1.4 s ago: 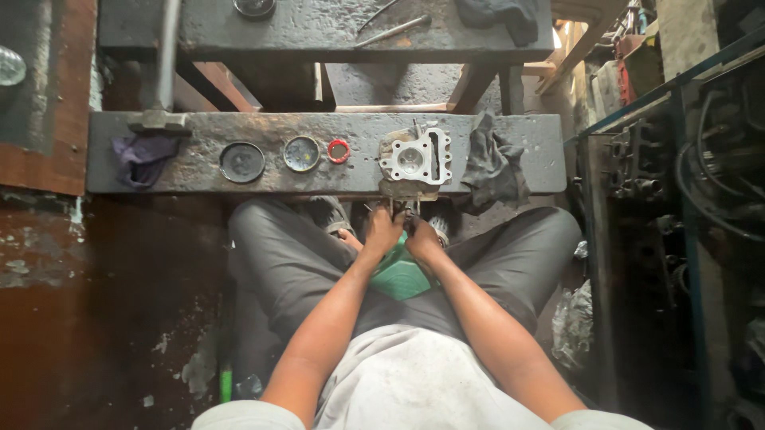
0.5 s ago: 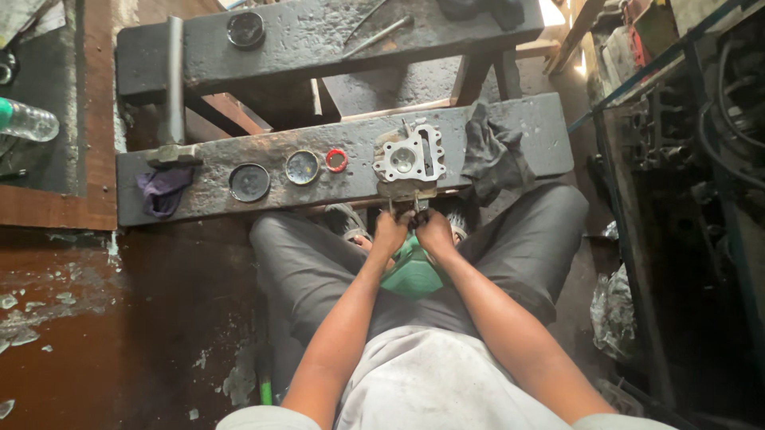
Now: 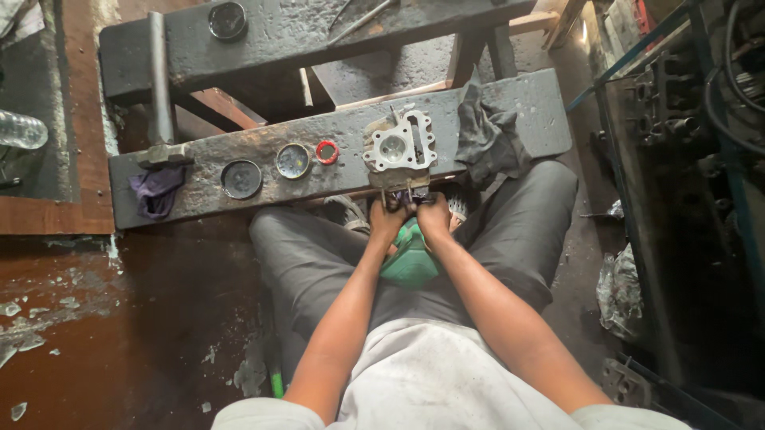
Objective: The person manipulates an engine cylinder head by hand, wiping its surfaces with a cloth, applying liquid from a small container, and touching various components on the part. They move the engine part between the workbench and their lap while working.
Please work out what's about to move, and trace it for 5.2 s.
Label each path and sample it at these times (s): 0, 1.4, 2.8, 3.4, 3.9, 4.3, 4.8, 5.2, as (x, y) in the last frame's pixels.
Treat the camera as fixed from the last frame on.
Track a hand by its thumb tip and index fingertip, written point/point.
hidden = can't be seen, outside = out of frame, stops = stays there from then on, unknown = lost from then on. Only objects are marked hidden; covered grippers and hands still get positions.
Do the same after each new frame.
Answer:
left hand: (410, 208)/(398, 202) (386, 208)/(397, 209) (388, 218)/(396, 226) (388, 200)/(397, 212) (390, 204)/(399, 216) (392, 205)/(401, 217) (391, 210)/(400, 220) (389, 207)/(401, 214)
right hand: (425, 204)/(429, 196) (392, 206)/(399, 192) (413, 189)/(422, 181) (390, 219)/(397, 208) (384, 229)/(390, 217) (398, 221)/(405, 212) (395, 230)/(402, 221) (401, 220)/(408, 214)

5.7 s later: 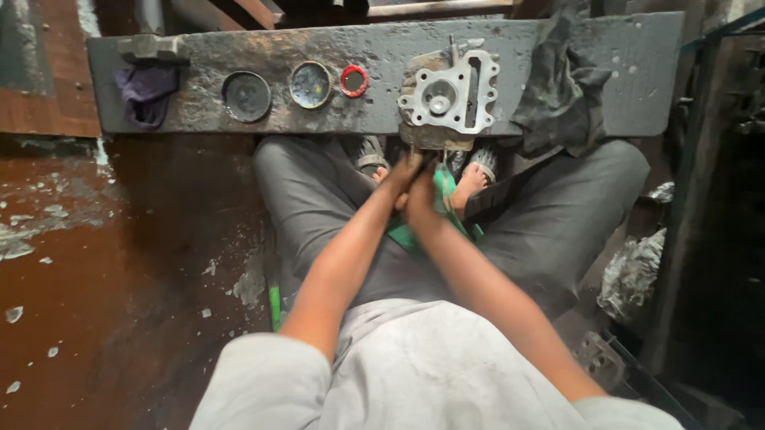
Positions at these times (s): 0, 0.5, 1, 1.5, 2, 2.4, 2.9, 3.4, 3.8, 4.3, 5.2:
silver engine cylinder head: (447, 98) (467, 103) (453, 95) (449, 95) (446, 95) (447, 95) (450, 90) (456, 96) (462, 93) (461, 88) (465, 99)
thin valve lapping rod: hidden (443, 181) hidden hidden hidden hidden hidden hidden (428, 213) (432, 177) hidden
left hand: (418, 158)/(418, 168) (448, 200)/(415, 169) (462, 148)/(399, 106) (418, 155)/(422, 165) (431, 161)/(431, 162) (433, 165)/(434, 171) (428, 156)/(435, 162) (434, 177)/(444, 186) (431, 213)/(422, 216) (427, 161)/(436, 175) (460, 187)/(463, 116)
right hand: (427, 176)/(436, 169) (472, 140)/(482, 137) (461, 141)/(470, 138) (456, 166)/(469, 170) (436, 194)/(459, 187) (430, 187)/(446, 179) (433, 184)/(442, 177) (449, 144)/(456, 141) (431, 167)/(426, 163) (436, 165)/(435, 165) (439, 166)/(450, 140)

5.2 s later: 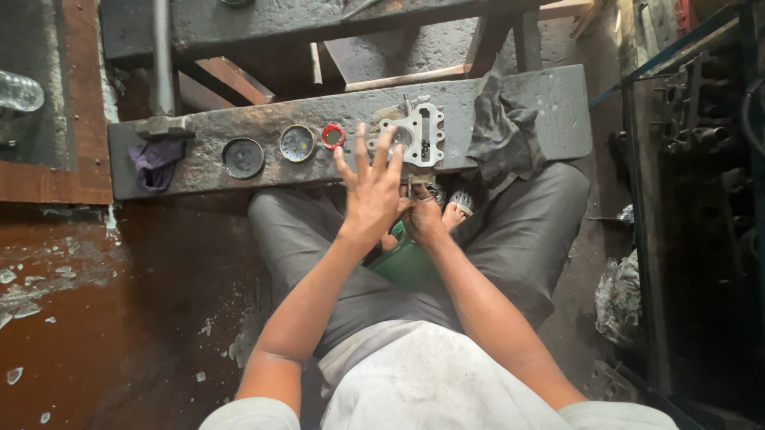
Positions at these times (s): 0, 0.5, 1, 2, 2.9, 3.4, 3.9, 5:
left hand: (411, 205)/(398, 146) (405, 206)/(396, 148) (400, 209)/(398, 151) (407, 203)/(399, 147) (397, 193)/(396, 188) (408, 196)/(401, 198) (407, 197)/(401, 195) (319, 174)/(292, 156)
right hand: (402, 199)/(406, 176) (403, 194)/(393, 181) (400, 194)/(395, 180) (407, 189)/(399, 182) (419, 191)/(419, 186) (417, 197)/(417, 193) (414, 201)/(414, 191) (405, 201)/(406, 194)

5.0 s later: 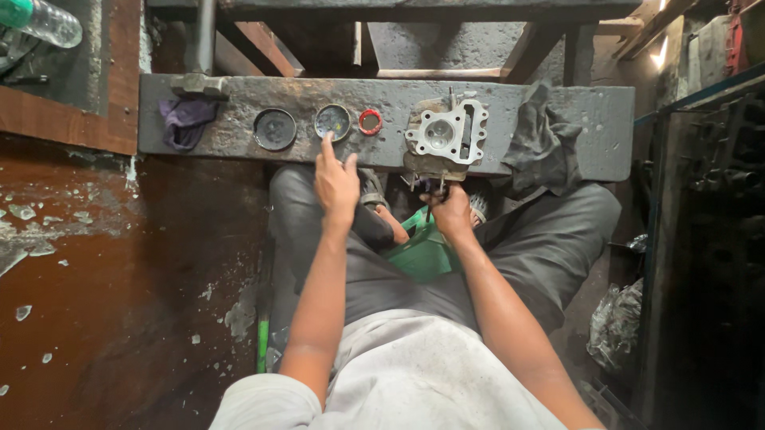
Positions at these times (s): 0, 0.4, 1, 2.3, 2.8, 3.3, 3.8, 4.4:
left hand: (355, 158)/(331, 136) (348, 157)/(333, 129) (349, 157)/(332, 131) (425, 189)/(428, 143) (430, 189)/(432, 140) (422, 191)/(428, 144) (426, 190)/(433, 146) (463, 190)/(466, 136)

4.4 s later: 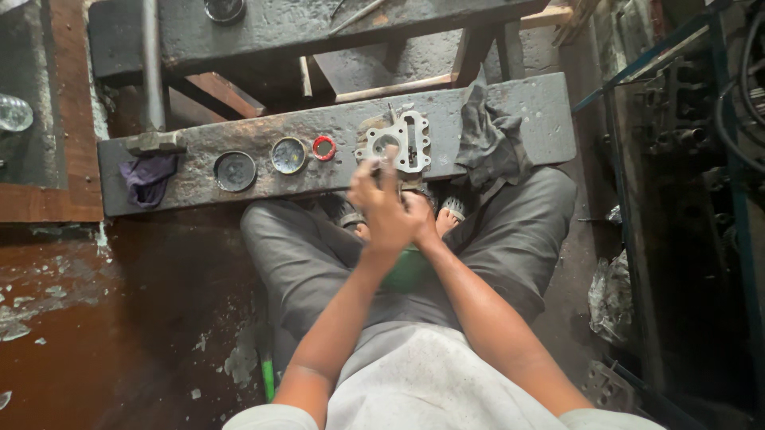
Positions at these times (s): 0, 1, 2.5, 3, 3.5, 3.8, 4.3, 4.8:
left hand: (411, 197)/(399, 147) (490, 151)/(488, 144) (396, 204)/(391, 201) (393, 204)/(390, 199) (400, 205)/(390, 202) (399, 205)/(394, 203) (394, 203)/(389, 199) (400, 205)/(391, 203)
right hand: (392, 211)/(395, 201) (392, 201)/(402, 198) (402, 227)/(409, 204) (405, 222)/(417, 199) (406, 222)/(415, 200) (404, 221)/(415, 201) (403, 219)/(411, 200) (401, 221)/(408, 201)

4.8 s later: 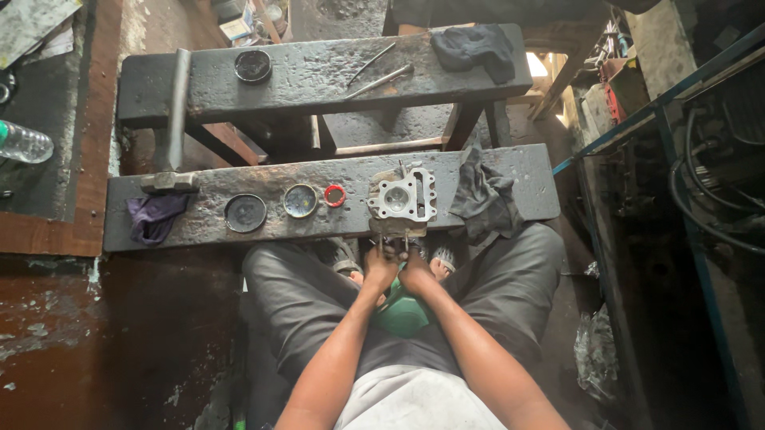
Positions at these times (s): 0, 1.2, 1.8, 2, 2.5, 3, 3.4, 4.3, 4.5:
left hand: (402, 255)/(393, 253) (404, 258)/(398, 253) (380, 247)/(375, 241) (382, 246)/(376, 240) (398, 249)/(394, 243) (389, 250)/(387, 243) (388, 249)/(386, 240) (402, 249)/(401, 246) (401, 248)/(400, 244)
right hand: (402, 270)/(409, 252) (402, 264)/(406, 247) (402, 257)/(400, 248) (401, 255)/(403, 248) (405, 256)/(409, 245) (403, 259)/(402, 247) (404, 257)/(407, 244) (405, 253)/(411, 240) (402, 260)/(410, 246)

